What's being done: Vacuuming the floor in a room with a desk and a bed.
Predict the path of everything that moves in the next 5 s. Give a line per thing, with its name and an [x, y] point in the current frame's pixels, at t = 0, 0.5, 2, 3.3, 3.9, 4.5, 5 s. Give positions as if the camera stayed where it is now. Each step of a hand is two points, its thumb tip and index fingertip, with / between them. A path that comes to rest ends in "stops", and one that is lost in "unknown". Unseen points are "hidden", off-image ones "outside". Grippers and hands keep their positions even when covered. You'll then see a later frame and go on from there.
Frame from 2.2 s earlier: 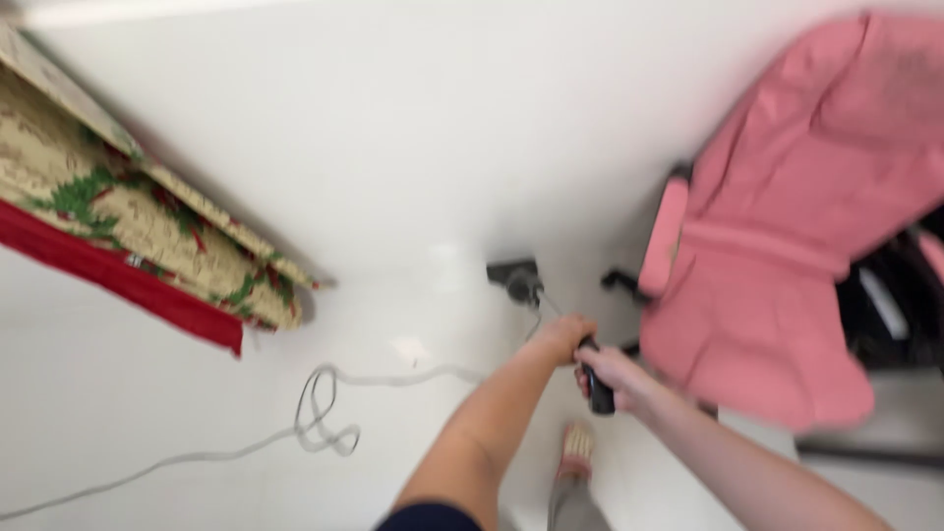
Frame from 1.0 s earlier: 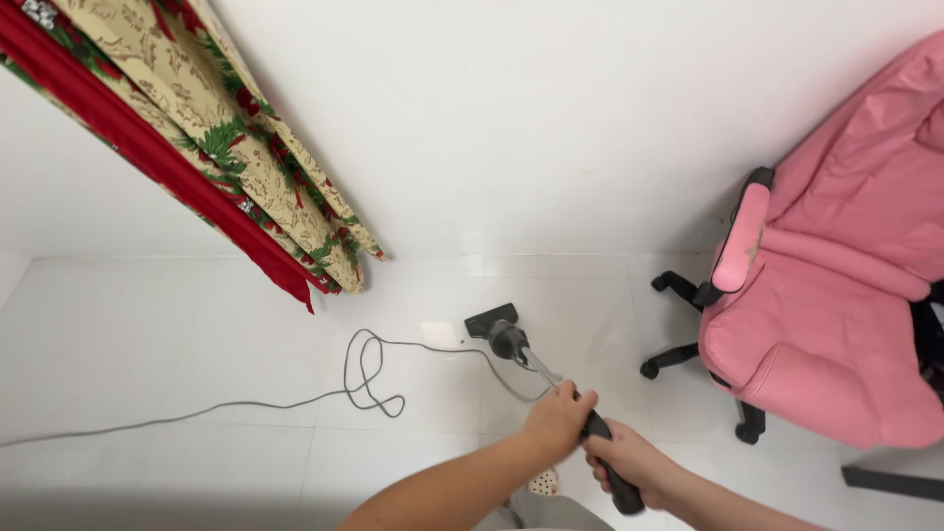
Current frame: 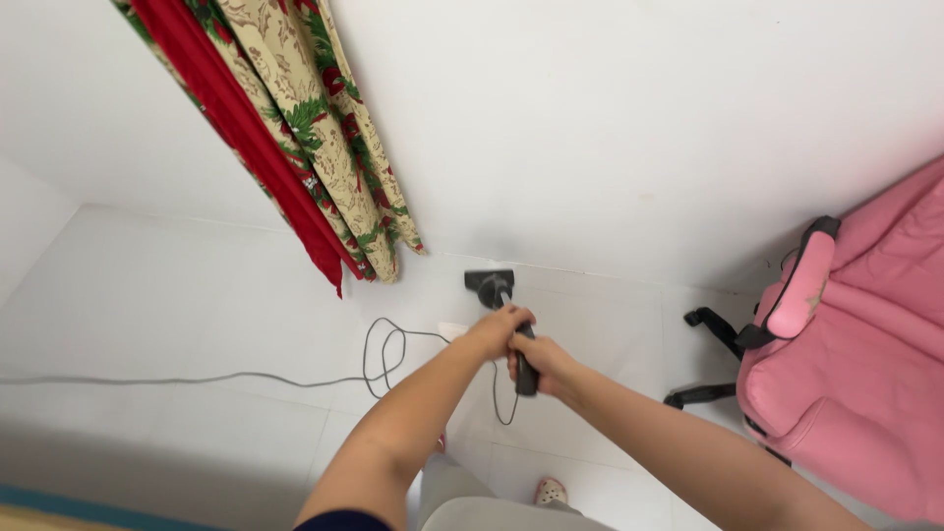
black and grey corded stick vacuum cleaner: [497, 292] [427, 285] [359, 255] [138, 263] [144, 201] [114, 226] outside
left hand: [515, 344]/[531, 321] [454, 348]/[469, 328] [381, 295]/[390, 286] [230, 295]/[230, 269] [241, 237]/[231, 200] [211, 222]/[200, 173] [14, 231]/[1, 200]
right hand: [509, 340]/[511, 349] [441, 351]/[441, 358] [349, 291]/[351, 300] [203, 292]/[211, 293] [229, 214]/[236, 214] [218, 188]/[222, 189] outside/[7, 194]

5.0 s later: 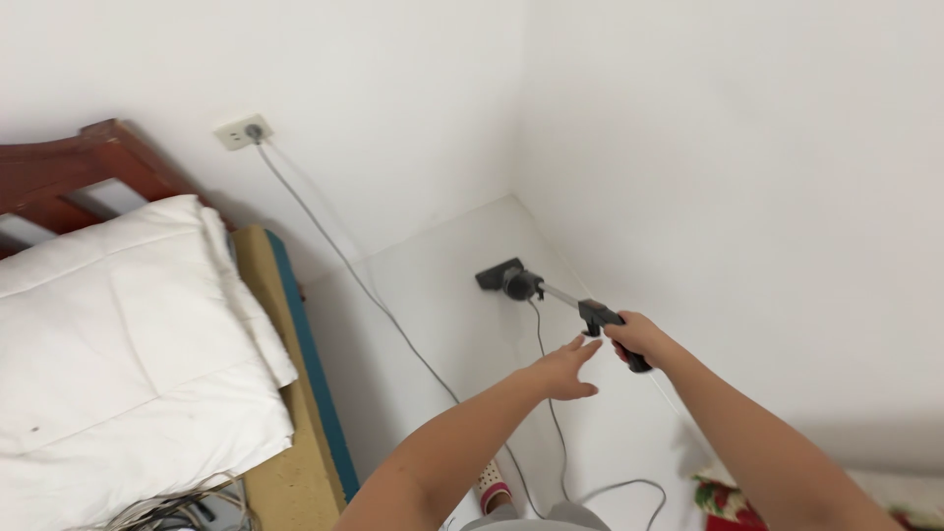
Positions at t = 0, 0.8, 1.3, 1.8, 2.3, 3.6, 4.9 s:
black and grey corded stick vacuum cleaner: [522, 285] [504, 271] [459, 175] [562, 323] [565, 360] [556, 380] [583, 376]
left hand: [595, 396]/[600, 340] [538, 337]/[537, 315] [512, 267]/[511, 251] [532, 349]/[529, 342] [566, 404]/[564, 395] [565, 347]/[562, 345] [571, 376]/[567, 354]
right hand: [605, 332]/[608, 334] [658, 306]/[653, 298] [546, 193]/[549, 197] [641, 324]/[643, 326] [607, 367]/[609, 370] [583, 348]/[577, 345] [607, 342]/[610, 347]

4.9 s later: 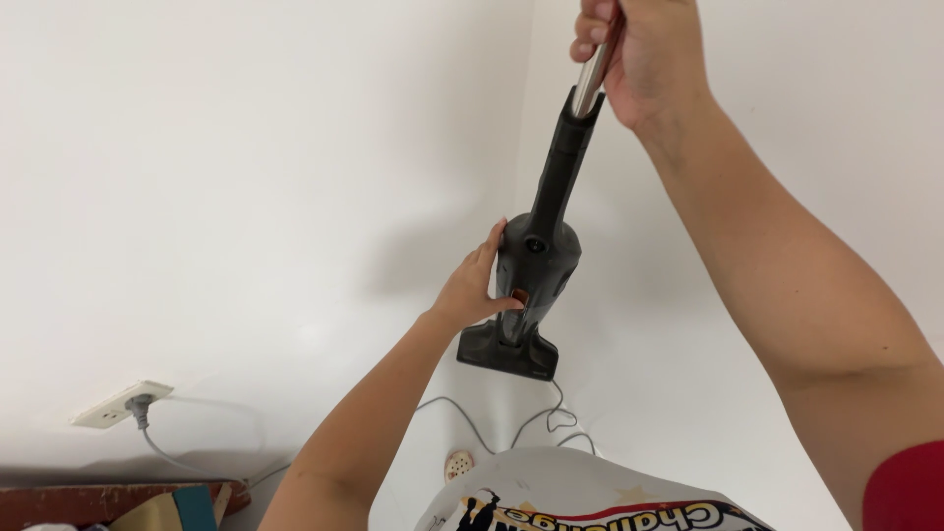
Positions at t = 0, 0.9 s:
black and grey corded stick vacuum cleaner: [537, 265] [502, 257]
left hand: [519, 312]/[501, 219] [507, 264]/[494, 219]
right hand: outside/[626, 4] outside/[542, 2]

